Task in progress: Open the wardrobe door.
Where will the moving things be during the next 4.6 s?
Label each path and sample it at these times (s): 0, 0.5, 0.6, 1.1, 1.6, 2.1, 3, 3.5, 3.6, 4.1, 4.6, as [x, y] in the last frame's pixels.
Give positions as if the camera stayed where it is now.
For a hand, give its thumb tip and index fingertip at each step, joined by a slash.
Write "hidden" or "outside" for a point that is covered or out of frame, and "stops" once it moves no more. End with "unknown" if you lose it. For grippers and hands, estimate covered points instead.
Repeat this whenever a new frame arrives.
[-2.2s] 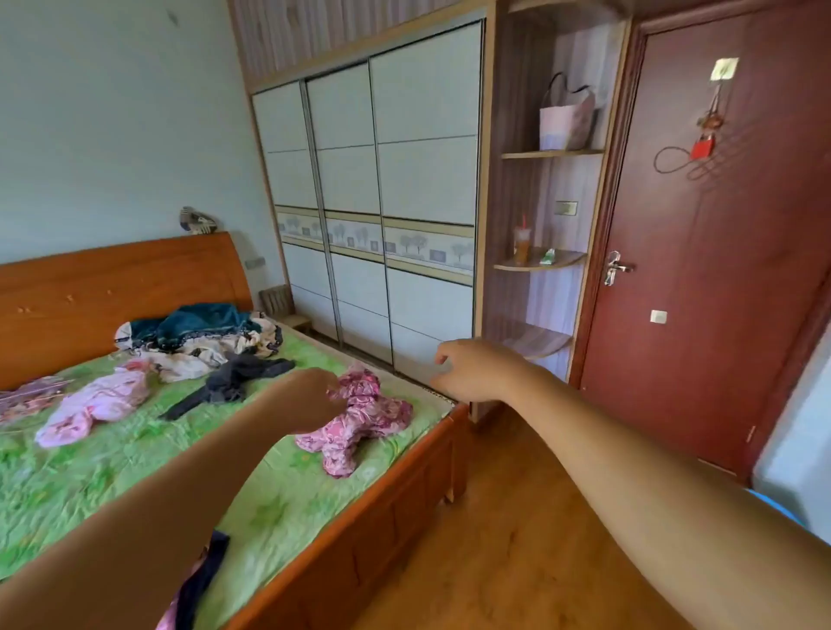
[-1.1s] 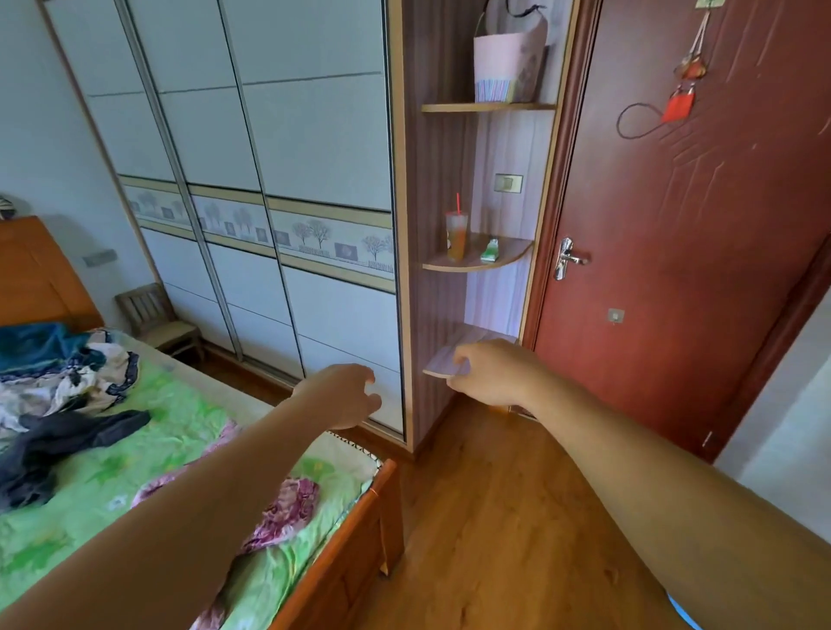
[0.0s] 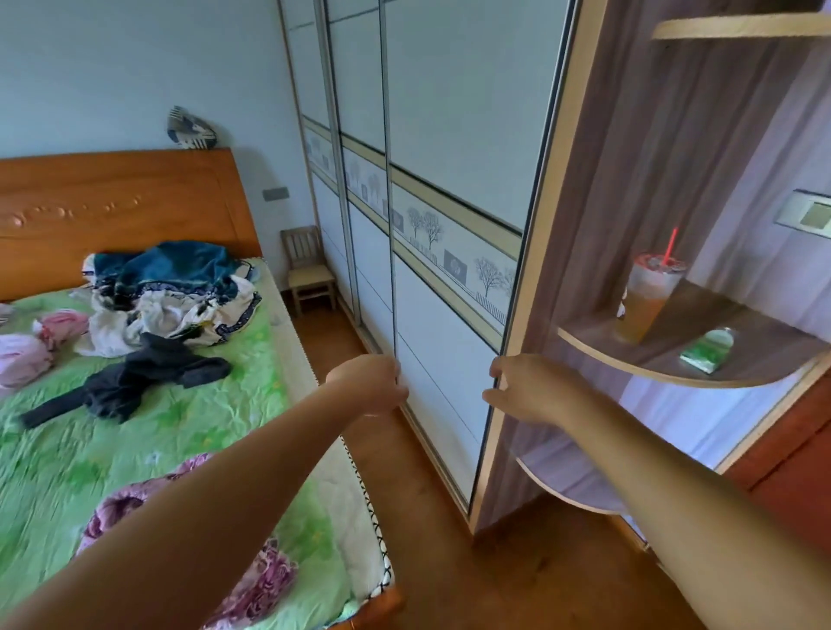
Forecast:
white sliding wardrobe door with tree pattern: [461, 195] [461, 195] [461, 195] [461, 195] [461, 195] [461, 195] [461, 195] [461, 195] [461, 195] [461, 195] [473, 117]
left hand: [399, 388]/[389, 395] [368, 316]/[358, 311] [364, 305]/[354, 302] [346, 291]/[336, 288] [330, 249]/[325, 251] [360, 238]/[360, 238] [397, 241]/[409, 240] [411, 201]/[426, 199] [412, 188]/[427, 184] [415, 122]/[429, 105] [436, 142]/[436, 84]
right hand: [485, 387]/[490, 367] [427, 299]/[428, 292] [420, 291]/[422, 287] [387, 279]/[393, 277] [360, 242]/[365, 243] [383, 240]/[389, 240] [408, 251]/[423, 255] [420, 207]/[440, 208] [421, 192]/[441, 192] [437, 140]/[457, 117] [471, 151]/[476, 81]

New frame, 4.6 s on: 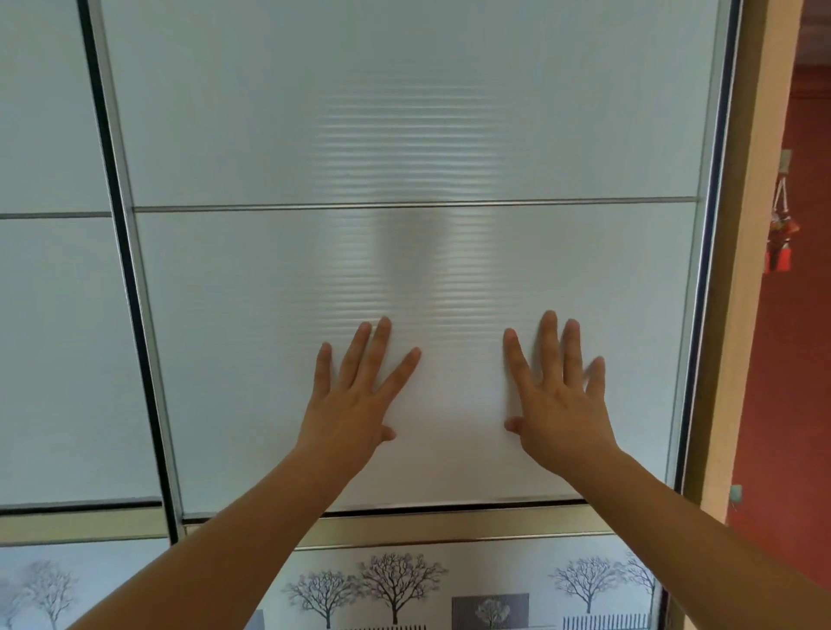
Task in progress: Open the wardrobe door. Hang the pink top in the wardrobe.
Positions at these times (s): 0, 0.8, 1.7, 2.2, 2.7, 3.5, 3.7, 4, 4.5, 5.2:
white sliding wardrobe door with tree pattern: [415, 370] [275, 381] [76, 401] [19, 417] outside [50, 474] [50, 474] [50, 474] hidden hidden
left hand: [392, 431]/[406, 343] [283, 426]/[259, 349] [292, 418]/[202, 348] [226, 422]/[125, 354] [206, 424]/[104, 355] outside outside unknown
right hand: [508, 422]/[521, 330] [507, 299]/[533, 269] [271, 320]/[295, 265] [192, 340]/[218, 264] [169, 338]/[198, 265] outside outside outside unknown

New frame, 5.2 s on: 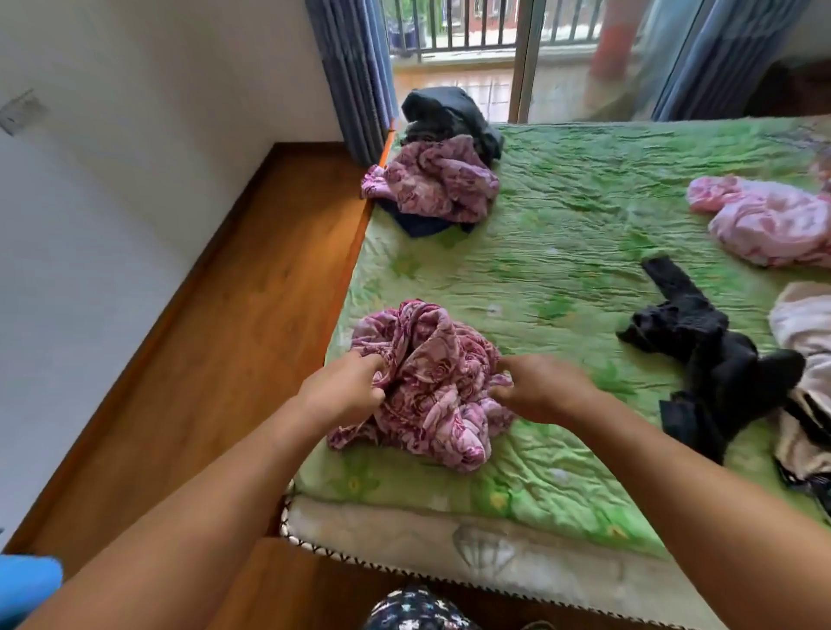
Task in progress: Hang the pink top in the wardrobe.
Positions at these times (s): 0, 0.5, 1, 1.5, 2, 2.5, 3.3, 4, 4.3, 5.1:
pink rose-patterned top: [426, 383] [420, 388] [425, 401] [431, 336] [453, 248] [471, 199] [504, 231] [543, 193] [570, 169] [818, 268]
left hand: [375, 388]/[380, 371] [385, 368]/[393, 345] [377, 357]/[377, 357] [371, 282]/[359, 233] [314, 101]/[353, 28] outside outside outside outside outside
right hand: [488, 387]/[495, 372] [425, 330]/[443, 305] [439, 346]/[454, 333] [487, 259]/[493, 245] [584, 133]/[568, 60] outside [707, 57]/outside [762, 29]/outside outside outside

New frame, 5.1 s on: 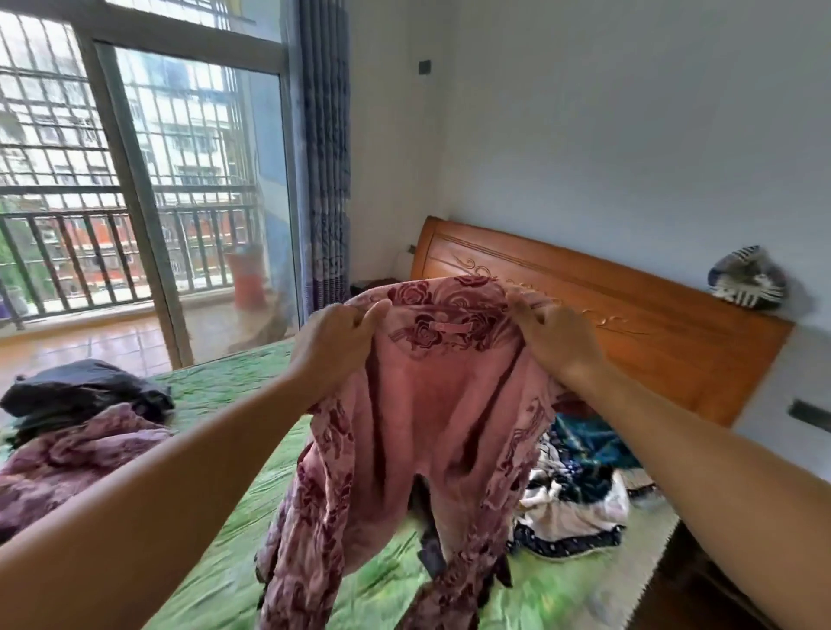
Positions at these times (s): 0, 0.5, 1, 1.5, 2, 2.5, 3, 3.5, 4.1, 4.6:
pink rose-patterned top: [422, 435] [591, 419] [786, 450] outside hidden hidden hidden hidden hidden hidden
left hand: [386, 299]/[376, 327] [583, 295]/[546, 288] [777, 288]/[739, 294] outside unknown
right hand: [508, 295]/[533, 352] [721, 283]/[710, 314] outside outside unknown

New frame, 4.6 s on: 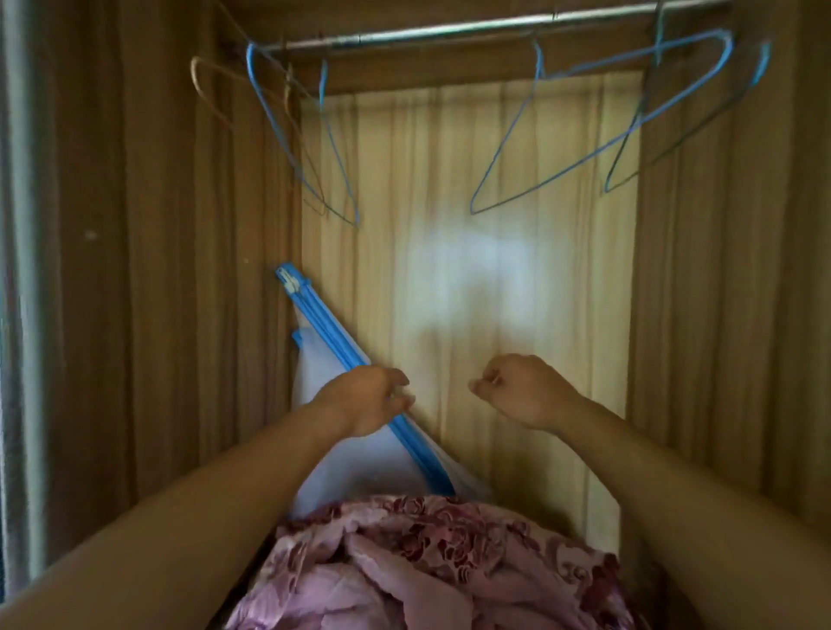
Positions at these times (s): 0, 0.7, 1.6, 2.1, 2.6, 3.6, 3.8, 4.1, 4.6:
pink rose-patterned top: [428, 572] [428, 572] [428, 572] [428, 572] [428, 572] [428, 572] [428, 572] outside outside
blue wire hanger: [578, 114] [578, 114] [533, 111] [532, 63] [564, 114] [368, 382] [349, 415] [365, 471] [341, 483]
left hand: [412, 395]/[404, 385] [423, 237]/[422, 225] [416, 225]/[418, 205] [404, 232]/[405, 215] [409, 236]/[410, 220] [388, 366]/[392, 344] [370, 402]/[392, 368] [380, 411]/[378, 420] [368, 428]/[369, 443]
right hand: [468, 380]/[484, 391] [674, 14]/[669, 60] [460, 159]/[475, 108] [514, 3]/[538, 49] outside [442, 491]/[385, 452] [477, 496]/[473, 477] [542, 557]/[543, 533] [529, 434]/[529, 423]

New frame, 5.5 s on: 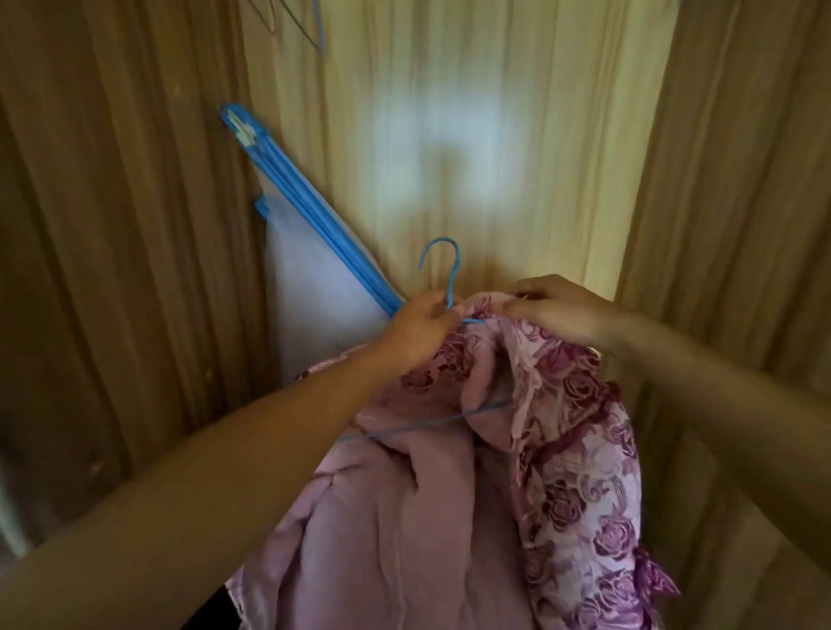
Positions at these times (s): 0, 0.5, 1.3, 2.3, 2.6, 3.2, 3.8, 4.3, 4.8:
pink rose-patterned top: [454, 481] [443, 470] [482, 375] [543, 29] outside outside outside [673, 24] outside
blue wire hanger: [441, 364] [448, 368] [472, 292] [568, 6] outside outside outside outside outside
left hand: [465, 306]/[469, 318] [368, 334]/[368, 322] [384, 253]/[382, 252] [507, 30]/[476, 15] outside outside outside outside outside
right hand: [494, 309]/[500, 316] [483, 349]/[484, 322] [500, 294]/[508, 264] outside outside outside outside outside outside

